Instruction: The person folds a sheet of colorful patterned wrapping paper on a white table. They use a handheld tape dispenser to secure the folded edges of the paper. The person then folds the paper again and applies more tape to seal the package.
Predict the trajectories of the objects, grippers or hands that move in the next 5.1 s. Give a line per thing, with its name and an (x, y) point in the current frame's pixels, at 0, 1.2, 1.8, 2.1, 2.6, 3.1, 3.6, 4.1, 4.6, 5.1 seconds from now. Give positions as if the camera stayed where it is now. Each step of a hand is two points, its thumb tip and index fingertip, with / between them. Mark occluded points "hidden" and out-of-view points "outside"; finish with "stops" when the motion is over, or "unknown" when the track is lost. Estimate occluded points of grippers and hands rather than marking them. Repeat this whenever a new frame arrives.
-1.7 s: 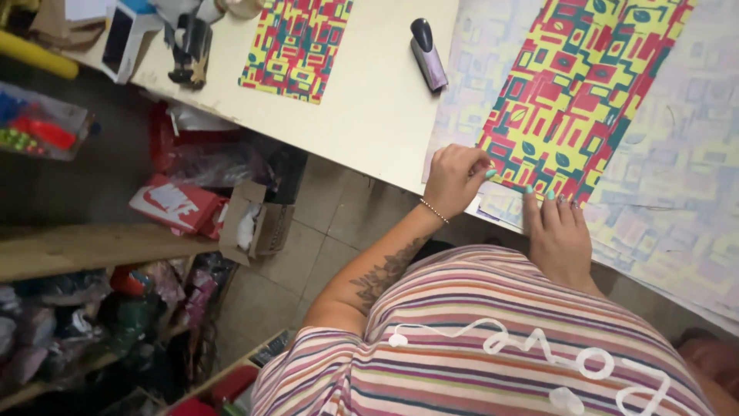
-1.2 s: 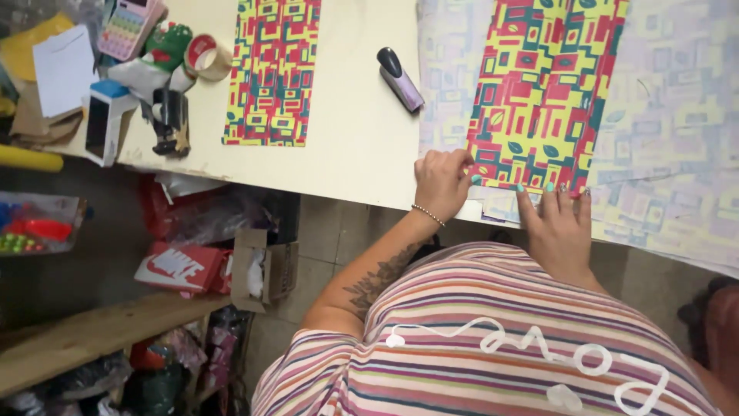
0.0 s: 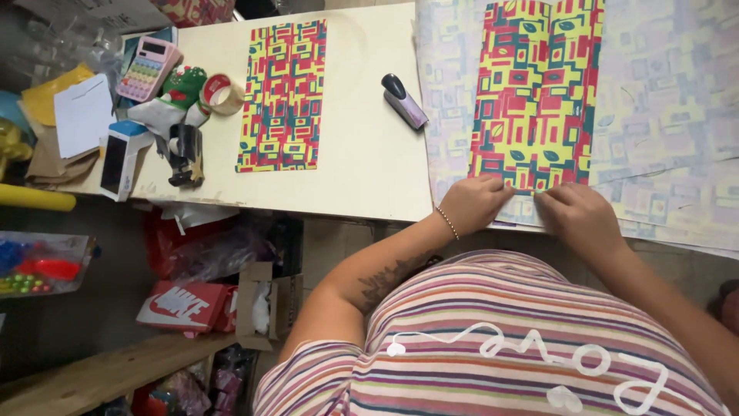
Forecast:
left hand: (510, 195)/(507, 195) (518, 173)/(512, 180) (525, 174)/(511, 177) (524, 174)/(513, 177) (521, 175)/(513, 176) (502, 176)/(491, 170) (474, 175)/(468, 174) (493, 174)/(494, 177) (495, 182)/(493, 182) (486, 174)/(493, 178)
right hand: (543, 206)/(541, 199) (569, 178)/(579, 179) (559, 185)/(564, 172) (553, 206)/(546, 184) (575, 223)/(557, 180) (545, 210)/(545, 176) (541, 211)/(532, 186) (529, 194)/(530, 184) (528, 188)/(532, 184) (523, 183)/(531, 183)

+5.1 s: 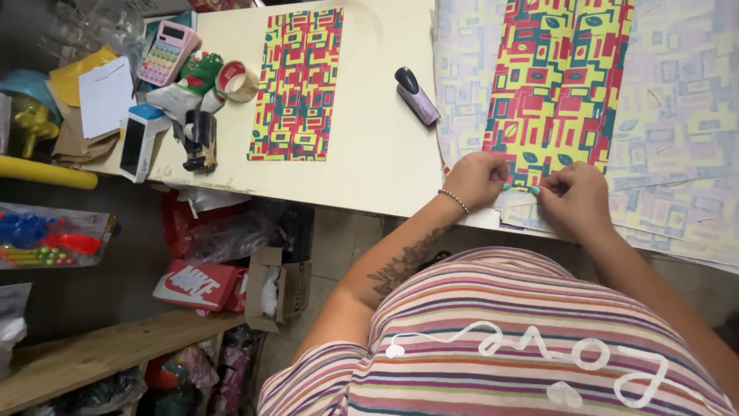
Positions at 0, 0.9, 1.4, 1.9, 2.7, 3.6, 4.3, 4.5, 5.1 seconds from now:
large folded colorful wrapping paper: (558, 86) (556, 92) (555, 90) (556, 92) (553, 88) (550, 91) (554, 92) (542, 88) (529, 78)
left hand: (497, 176)/(504, 181) (495, 175)/(503, 181) (493, 174)/(506, 182) (497, 174)/(506, 179) (493, 173)/(503, 182) (462, 171)/(467, 169) (505, 181)/(504, 176) (512, 188)/(502, 171) (525, 191)/(515, 170)
right hand: (535, 187)/(543, 187) (555, 218)/(550, 199) (552, 221)/(553, 195) (504, 228)/(514, 195) (595, 218)/(593, 196) (526, 204)/(526, 187) (540, 199)/(543, 188) (547, 198)/(547, 188) (410, 105)/(424, 94)

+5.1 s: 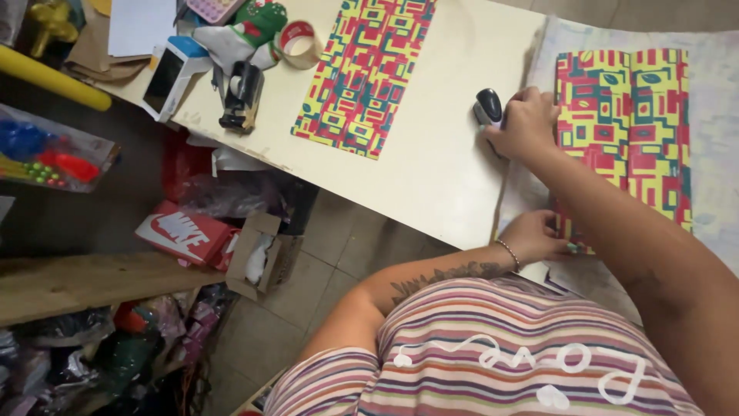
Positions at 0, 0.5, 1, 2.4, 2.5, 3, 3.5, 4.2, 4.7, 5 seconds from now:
large folded colorful wrapping paper: (624, 144) (625, 133) (644, 155) (612, 141) (609, 140) (680, 169) (673, 173) (669, 170) (692, 162) (687, 155)
black and lilac stapler: (493, 118) (676, 282) (663, 282) (650, 244) (676, 244) (716, 256) (649, 264) (635, 214) (625, 175) (579, 166)
left hand: (583, 257)/(572, 229) (588, 234)/(583, 214) (606, 247)/(601, 226) (593, 283)/(615, 252) (596, 286)/(613, 252) (577, 264)/(588, 240) (580, 296)/(597, 275) (583, 297)/(601, 275) (600, 297)/(611, 257) (593, 302)/(608, 252)
right hand: (487, 133)/(506, 126) (699, 266)/(664, 254) (701, 242)/(632, 273) (650, 253)/(662, 239) (675, 256)/(681, 245) (707, 272)/(729, 243) (652, 279)/(659, 252) unknown

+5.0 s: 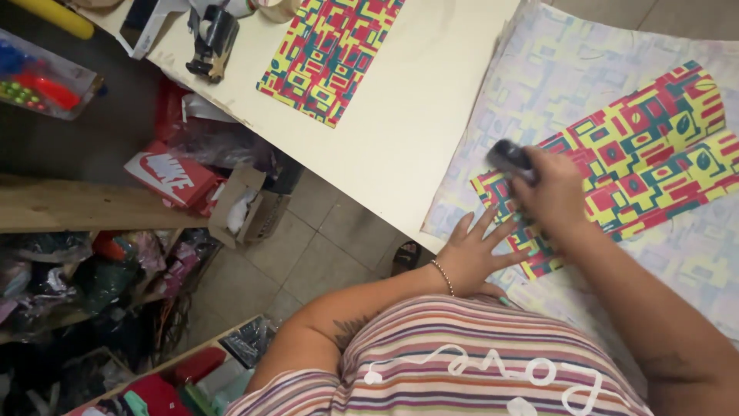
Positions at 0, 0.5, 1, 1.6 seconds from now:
large folded colorful wrapping paper: (619, 168) (613, 168) (615, 178) (599, 185)
black and lilac stapler: (514, 163) (696, 47) (738, 235) (678, 284)
left hand: (503, 297)/(526, 252) (505, 298)/(529, 249) (518, 264)/(521, 230) (491, 194)/(481, 173)
right hand: (520, 174)/(523, 155) (681, 60)/(687, 63) (709, 243)/(725, 248) (646, 300)/(684, 306)

